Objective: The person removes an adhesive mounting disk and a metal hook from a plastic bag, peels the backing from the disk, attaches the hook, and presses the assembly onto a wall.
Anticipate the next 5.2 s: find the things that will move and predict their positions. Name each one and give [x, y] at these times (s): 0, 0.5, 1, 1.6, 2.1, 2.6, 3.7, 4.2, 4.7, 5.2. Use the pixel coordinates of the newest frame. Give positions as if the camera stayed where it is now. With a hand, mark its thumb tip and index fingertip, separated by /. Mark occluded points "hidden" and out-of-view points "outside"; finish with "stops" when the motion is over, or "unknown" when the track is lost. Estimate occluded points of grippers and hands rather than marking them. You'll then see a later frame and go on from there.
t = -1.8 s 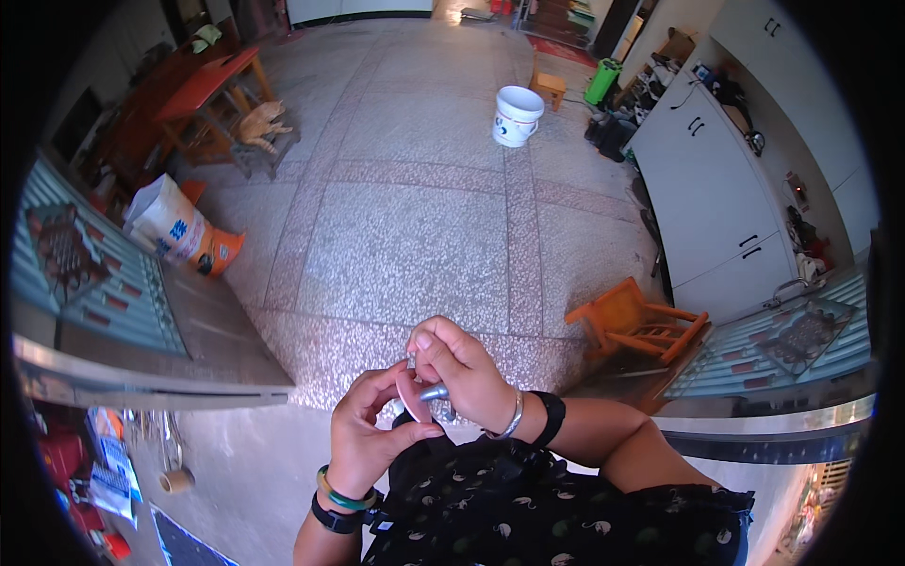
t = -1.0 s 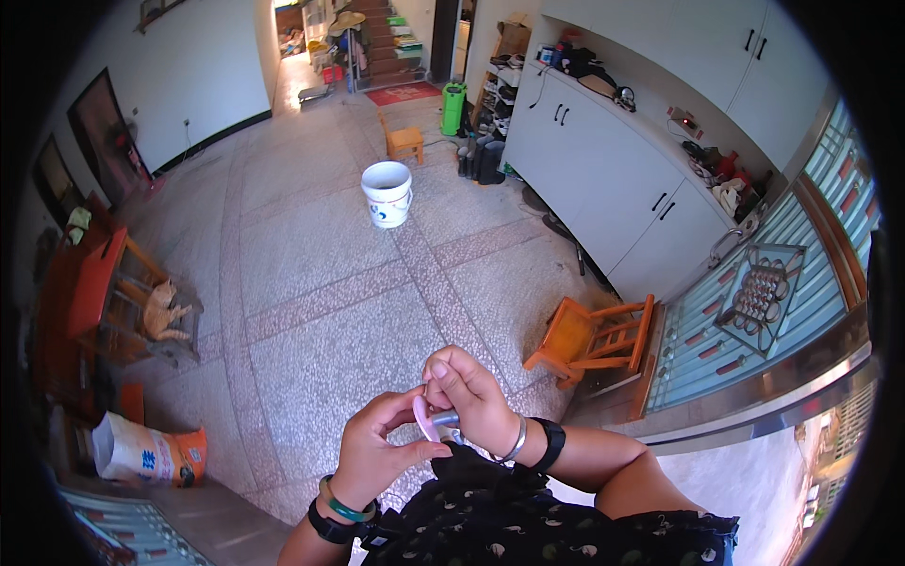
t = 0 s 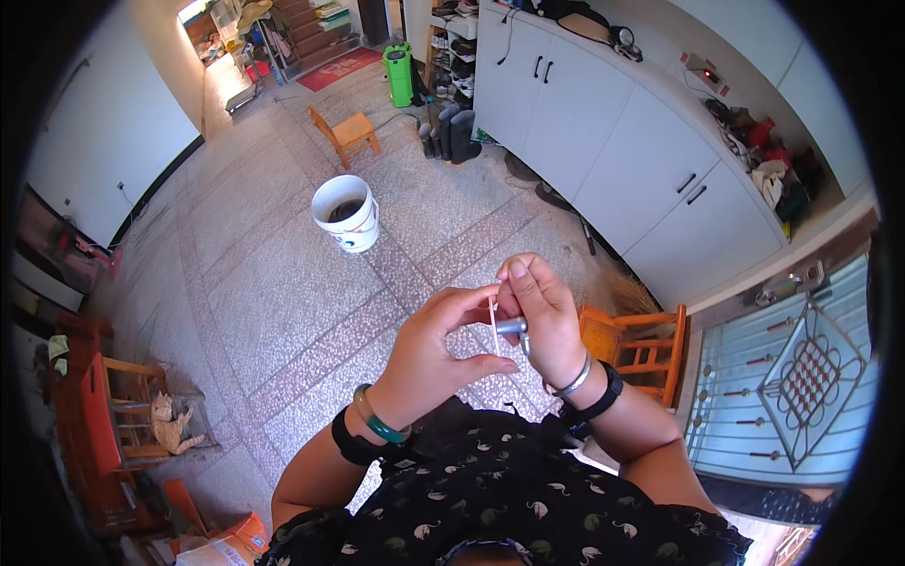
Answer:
pink adhesive disk with grey hook: [503, 327] [456, 152] [469, 80] [428, 42] [404, 15] outside outside [496, 6] [463, 14] [434, 12]
left hand: [513, 370]/[501, 290] [456, 165]/[455, 145] [472, 91]/[466, 60] [430, 43]/[427, 30] [405, 17]/[403, 13] outside outside outside/[508, 10] [461, 4]/[475, 19] [434, 2]/[443, 14]
right hand: [522, 265]/[506, 278] [475, 163]/[466, 138] [484, 75]/[470, 83] [440, 40]/[432, 46] [412, 15]/[408, 16] [437, 3]/[437, 4] [497, 28]/[500, 31] [420, 89]/[420, 94] [380, 87]/[382, 91] [350, 84]/[353, 90]

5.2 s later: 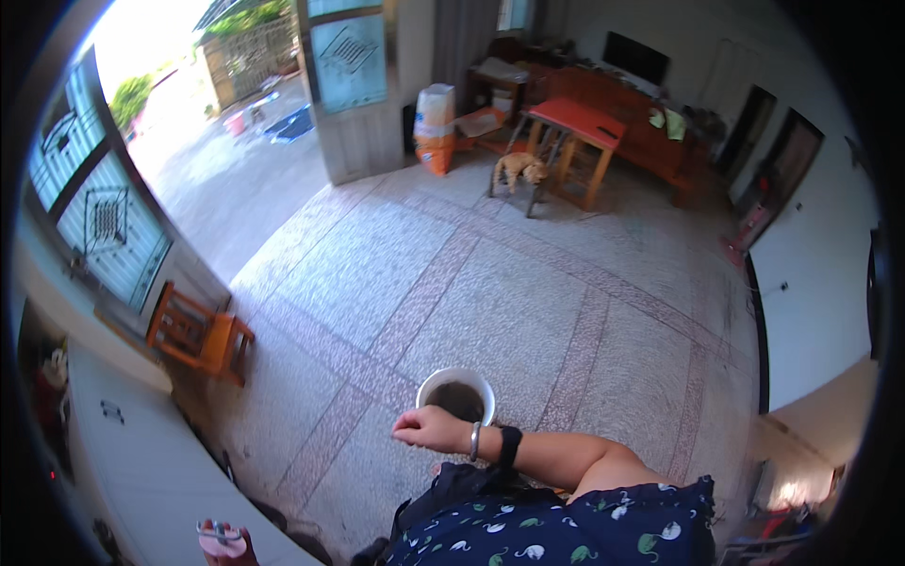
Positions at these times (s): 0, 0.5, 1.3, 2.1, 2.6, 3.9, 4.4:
pink adhesive disk with grey hook: [222, 539] outside hidden hidden hidden hidden hidden
left hand: [213, 557]/[204, 523] outside/[227, 561] unknown
right hand: [396, 436]/[397, 436] [396, 466]/[403, 471] outside unknown

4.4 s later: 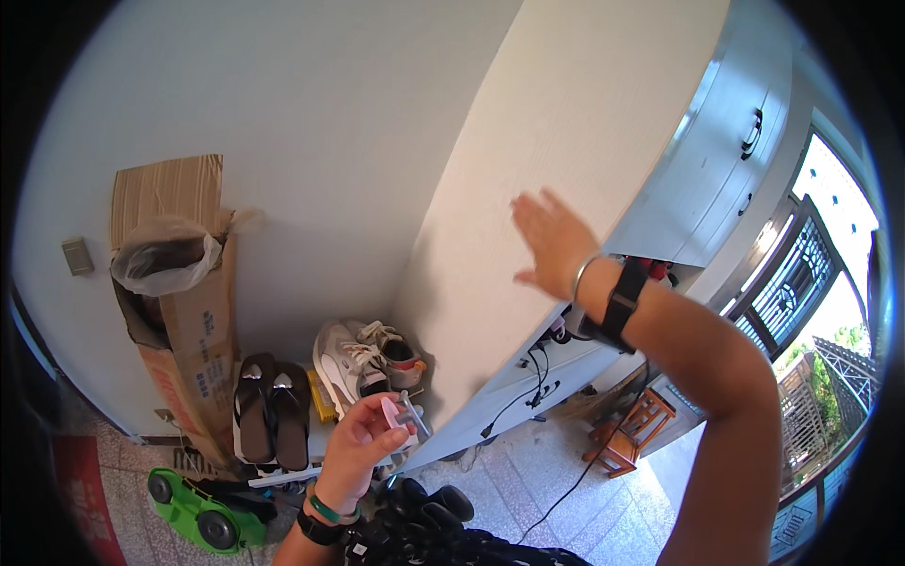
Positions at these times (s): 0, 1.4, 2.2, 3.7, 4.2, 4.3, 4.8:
pink adhesive disk with grey hook: [400, 416] [411, 411] [424, 413] [430, 423] [436, 369] [455, 357] [490, 345]
left hand: [405, 434]/[396, 399] [415, 428]/[407, 399] [424, 427]/[418, 399] [432, 439]/[425, 409] [427, 382]/[431, 342] [437, 363]/[457, 331] [463, 322]/[504, 328]

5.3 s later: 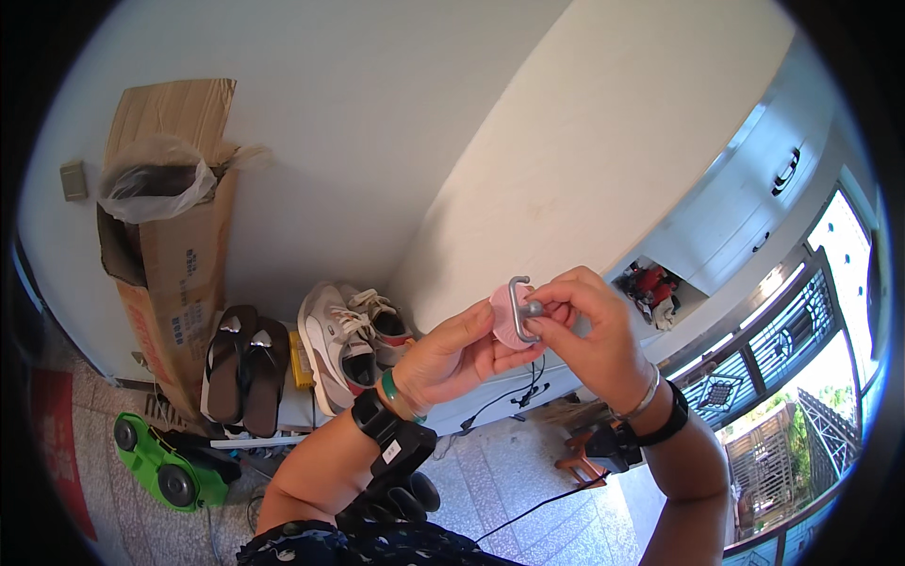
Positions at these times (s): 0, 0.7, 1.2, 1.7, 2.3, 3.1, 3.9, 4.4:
pink adhesive disk with grey hook: [516, 313] [523, 291] [532, 305] [512, 245] [522, 203] [528, 206] [532, 208] [537, 206]
left hand: [486, 296]/[533, 290] [499, 306]/[512, 283] [518, 316]/[537, 285] [502, 246]/[501, 231] [511, 208]/[515, 194] [518, 210]/[520, 196] [523, 214]/[518, 209] [527, 208]/[524, 201]
right hand: [538, 320]/[538, 302] [537, 308]/[543, 294] [550, 316]/[550, 306] [612, 278]/[617, 253] [663, 177]/[649, 166] [664, 180]/[647, 164] [664, 190]/[651, 177] [660, 184]/[647, 174]

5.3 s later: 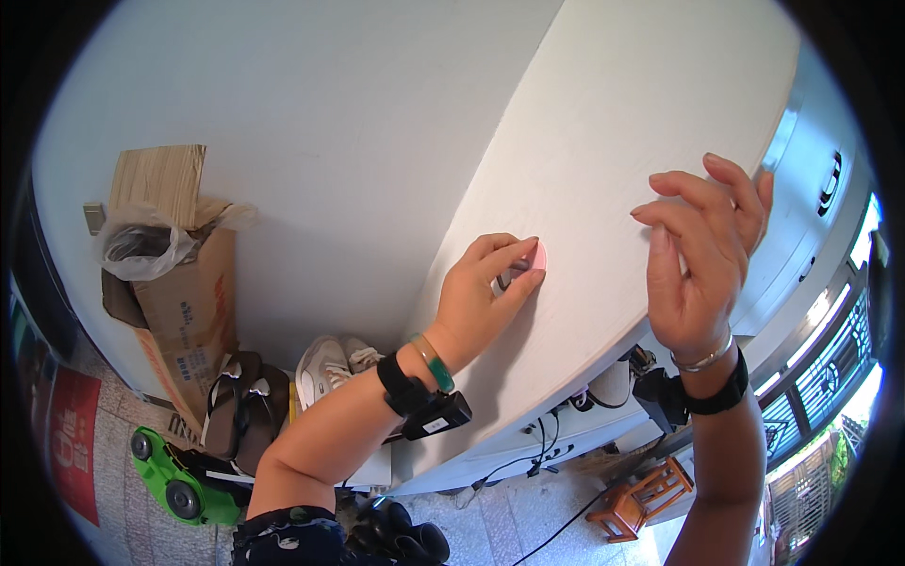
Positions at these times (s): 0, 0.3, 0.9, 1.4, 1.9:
left hand: [536, 281]/[533, 248] [538, 274]/[536, 249] [555, 308]/[538, 261] [513, 300]/[498, 257] [545, 323]/[524, 268]

